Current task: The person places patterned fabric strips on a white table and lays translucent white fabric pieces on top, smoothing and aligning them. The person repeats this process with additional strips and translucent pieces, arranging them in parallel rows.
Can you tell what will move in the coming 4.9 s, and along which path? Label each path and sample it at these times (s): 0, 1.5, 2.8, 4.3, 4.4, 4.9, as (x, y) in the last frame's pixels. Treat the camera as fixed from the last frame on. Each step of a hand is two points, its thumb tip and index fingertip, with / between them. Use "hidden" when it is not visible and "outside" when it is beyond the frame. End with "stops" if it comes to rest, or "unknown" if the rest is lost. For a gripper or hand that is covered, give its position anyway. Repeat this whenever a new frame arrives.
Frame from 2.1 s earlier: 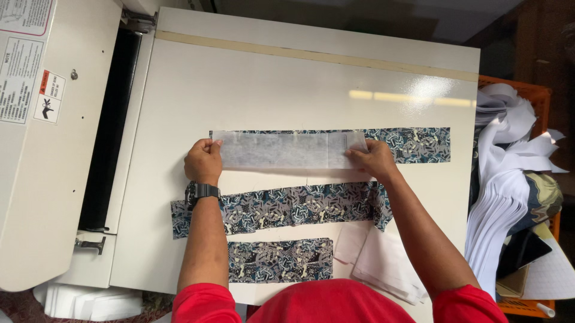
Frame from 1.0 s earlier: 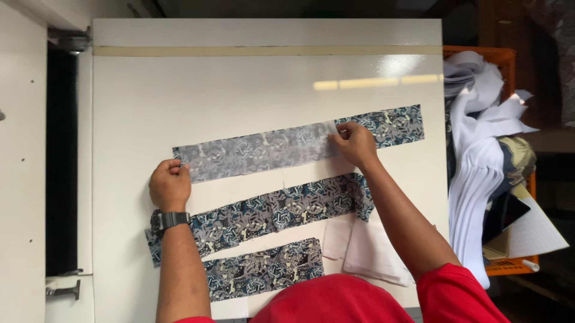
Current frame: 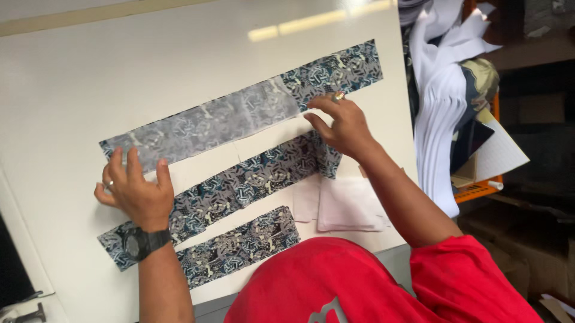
short translucent white fabric piece: (305, 202) (304, 237) (316, 76) stops
left hand: (164, 163)/(139, 153) (283, 248)/(294, 225) (268, 94)/(279, 83) (279, 91)/(270, 85) stops
right hand: (310, 117)/(312, 106) (340, 224)/(296, 185) (350, 71)/(359, 47) (362, 57)/(378, 45) stops

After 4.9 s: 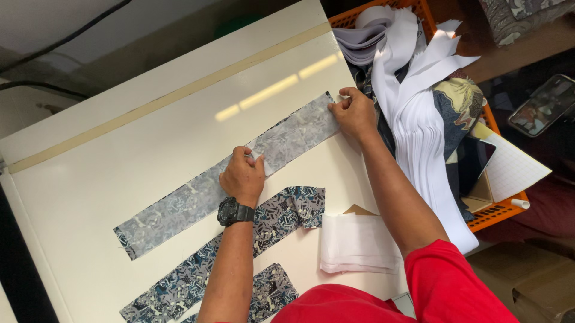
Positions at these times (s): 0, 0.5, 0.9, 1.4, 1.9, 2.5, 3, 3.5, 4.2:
long translucent white fabric strip: (184, 207) (184, 207) (184, 207) (184, 207) (194, 203) (201, 200) (194, 205) (185, 209) (185, 209)
left hand: (261, 158)/(249, 155) (266, 159)/(254, 147) (268, 159)/(255, 146) (270, 165)/(256, 148) (128, 239)/(127, 240) (132, 238)/(132, 247) (121, 240)/(117, 247) (264, 165)/(258, 176) (262, 165)/(258, 172)
right hand: (331, 107)/(343, 94) (333, 108)/(345, 94) (334, 108)/(338, 100) (321, 131)/(323, 110) (338, 126)/(344, 114) (339, 124)/(345, 116) (339, 124)/(345, 117) (354, 122)/(353, 115) (350, 123)/(354, 115)

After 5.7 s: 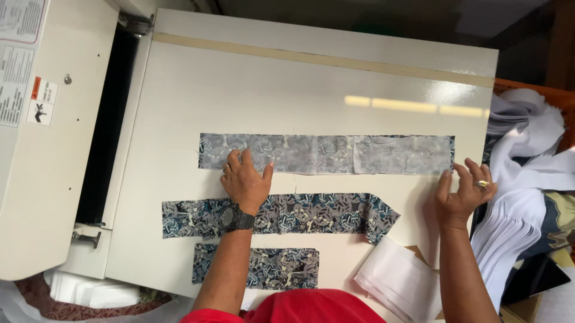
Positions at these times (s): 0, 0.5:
right hand: (447, 172)/(454, 166) (408, 165)/(414, 158)

